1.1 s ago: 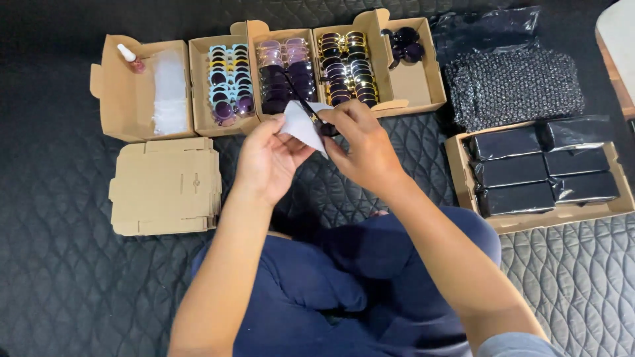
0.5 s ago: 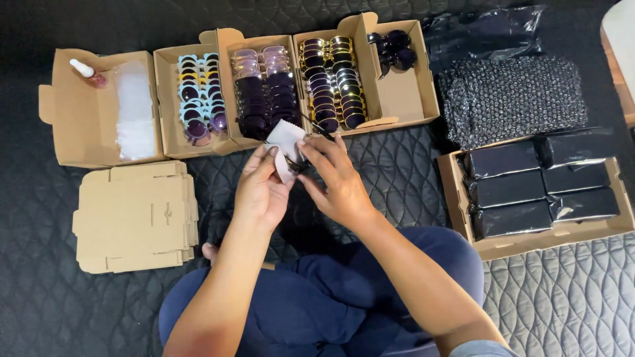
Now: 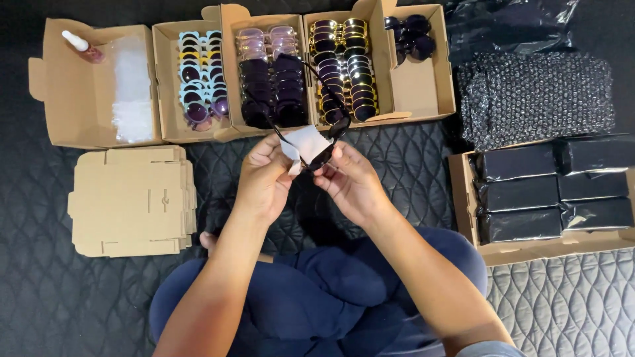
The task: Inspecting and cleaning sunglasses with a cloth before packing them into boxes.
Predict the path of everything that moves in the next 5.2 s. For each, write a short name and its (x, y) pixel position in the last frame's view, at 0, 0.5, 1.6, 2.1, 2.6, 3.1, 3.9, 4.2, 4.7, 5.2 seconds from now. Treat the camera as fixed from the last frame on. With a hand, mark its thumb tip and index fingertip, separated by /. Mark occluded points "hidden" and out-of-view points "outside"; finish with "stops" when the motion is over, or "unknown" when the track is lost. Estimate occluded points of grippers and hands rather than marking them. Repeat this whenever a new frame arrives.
black sunglasses: (327, 151) (329, 148) (333, 147) (332, 148) (339, 141) (337, 139) (330, 148) stops
white cleaning cloth: (304, 146) (305, 143) (297, 144) (296, 143) (310, 155) (310, 156) (279, 143) (267, 135) (255, 131) (247, 129)
left hand: (297, 154)/(291, 134) (295, 153)/(299, 149) (311, 161)/(301, 149) (303, 153)/(296, 148) (318, 166)/(309, 158) (319, 167)/(308, 154) (287, 145)/(278, 148) (272, 136)/(264, 142) (249, 130)/(252, 134) (238, 129)/(243, 134)

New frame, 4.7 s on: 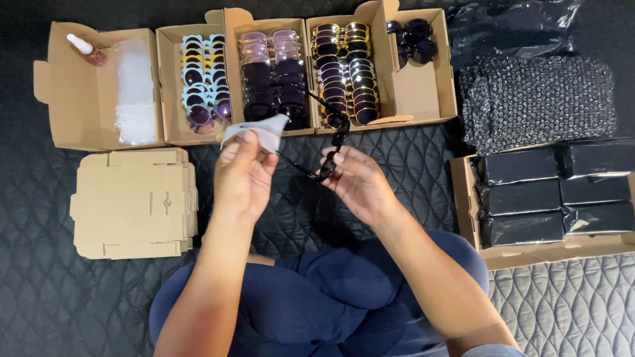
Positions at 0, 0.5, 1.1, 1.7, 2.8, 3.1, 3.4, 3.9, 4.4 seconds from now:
white cleaning cloth: (257, 132) (249, 130) (294, 148) (282, 143) (261, 133) (292, 144) (278, 143) (301, 150) (297, 147)
left hand: (252, 131)/(254, 135) (240, 130)/(245, 135) (302, 153)/(296, 146) (286, 150)/(276, 146) (239, 131)/(250, 135) (276, 144)/(280, 148) (261, 141)/(268, 146) (292, 153)/(291, 152) (300, 157)/(287, 134)
right hand: (336, 155)/(325, 151) (335, 156)/(324, 150) (337, 152)/(327, 148) (331, 152)/(323, 150) (332, 156)/(321, 151) (335, 154)/(323, 149) (332, 155)/(320, 150) (338, 152)/(326, 147) (338, 155)/(342, 161)

